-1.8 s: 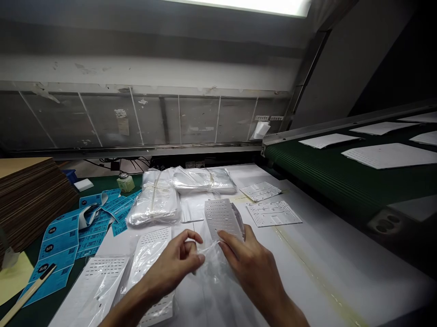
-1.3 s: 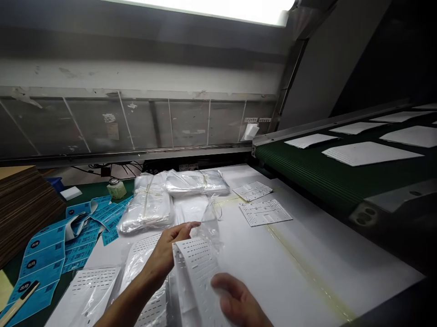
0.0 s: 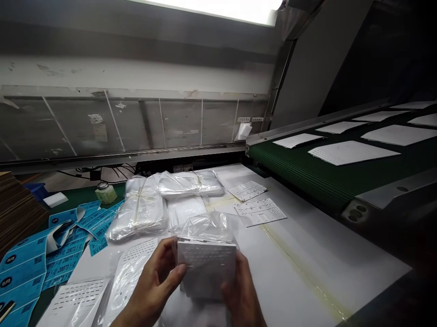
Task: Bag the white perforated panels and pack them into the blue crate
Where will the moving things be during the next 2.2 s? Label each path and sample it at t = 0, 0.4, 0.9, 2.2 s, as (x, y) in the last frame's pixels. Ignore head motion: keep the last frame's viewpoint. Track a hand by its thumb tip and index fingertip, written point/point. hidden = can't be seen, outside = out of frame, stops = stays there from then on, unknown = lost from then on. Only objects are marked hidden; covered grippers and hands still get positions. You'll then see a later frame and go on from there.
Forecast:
pair of white perforated panels: (206, 266) (208, 262) (206, 264) (188, 289)
clear plastic bag: (208, 250) (209, 250) (206, 240) (189, 279)
left hand: (184, 260)/(184, 242) (188, 266)/(189, 244) (195, 279)/(191, 239) outside/(159, 297)
right hand: (228, 274)/(227, 243) (228, 262)/(223, 252) (215, 278)/(212, 267) (195, 303)/(205, 257)

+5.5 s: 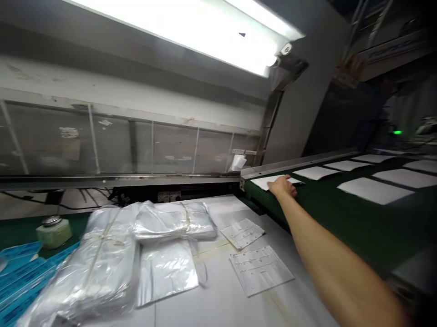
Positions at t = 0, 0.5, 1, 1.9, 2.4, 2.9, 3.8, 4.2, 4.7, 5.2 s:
white ribbed panel: hidden hidden hidden outside outside outside outside (201, 323) outside outside
clear plastic bag: hidden hidden hidden (162, 300) (170, 273) (175, 272) (175, 281) outside outside outside

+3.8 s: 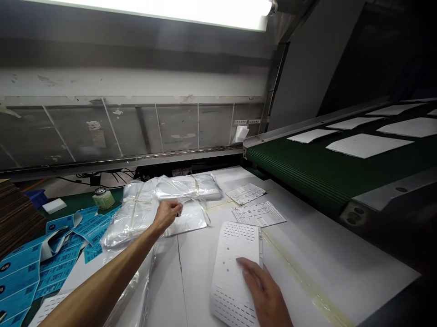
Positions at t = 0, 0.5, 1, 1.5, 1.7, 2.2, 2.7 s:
white perforated panel: (236, 271) (189, 225) (228, 248) (212, 271) (205, 281) (216, 282) (219, 275)
white ribbed panel: (240, 271) (198, 225) (230, 250) (213, 274) (205, 284) (218, 277) (220, 271)
clear plastic bag: (186, 216) (185, 279) (188, 275) (188, 254) (203, 259) (215, 258) (219, 247)
left hand: (182, 204)/(182, 209) (189, 232)/(184, 242) (186, 241)/(186, 236) (181, 224)/(191, 225) (184, 243)/(186, 224) (208, 277)/(207, 262) (211, 267)/(204, 259)
right hand: (246, 265)/(242, 255) (189, 244)/(187, 244) (227, 243)/(228, 237) unknown

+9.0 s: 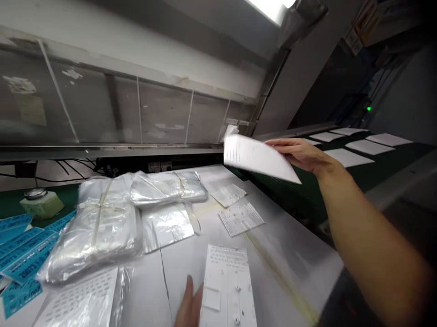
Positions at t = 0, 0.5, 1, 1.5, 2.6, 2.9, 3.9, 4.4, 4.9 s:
white perforated panel: (259, 158) outside (215, 316) (235, 296) (240, 298) (238, 300) (254, 299) outside outside
white ribbed panel: (227, 289) outside (212, 322) (233, 300) (239, 302) (237, 305) (253, 306) outside outside
clear plastic bag: (167, 225) (167, 225) (167, 225) (167, 225) (171, 225) (156, 212) outside outside outside
left hand: (192, 277)/(214, 271) (214, 319)/(215, 284) (201, 300)/(204, 274) (201, 254)/(199, 247) (179, 220)/(173, 218) (169, 203)/(167, 203) outside/(213, 315) (188, 324)/outside outside
right hand: (271, 150)/(263, 149) (221, 245)/(215, 228) (229, 296)/(220, 293) (251, 290)/(252, 262) (257, 296)/(248, 270) (253, 298)/(240, 279) (267, 308)/(259, 297) unknown

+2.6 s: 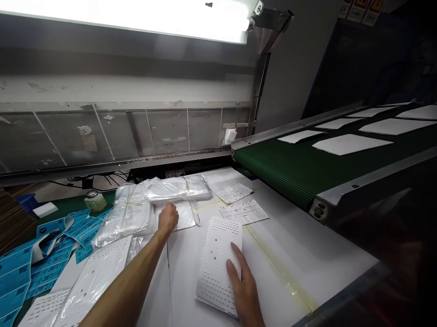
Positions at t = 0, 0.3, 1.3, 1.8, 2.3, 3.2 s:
white perforated panel: (220, 263) (218, 265) (219, 255) (207, 272) (193, 293) (191, 268)
white ribbed panel: (218, 266) (217, 268) (218, 259) (206, 276) (192, 296) (192, 264)
clear plastic bag: (178, 216) (161, 202) (187, 292) (177, 287) (197, 276) (199, 242)
left hand: (180, 209)/(177, 208) (165, 191)/(166, 192) (187, 273)/(188, 262) (168, 260)/(177, 270) (163, 265)/(169, 271) (182, 263)/(177, 240)
right hand: (231, 260)/(232, 246) (227, 261)/(224, 252) (226, 257)/(226, 255) unknown

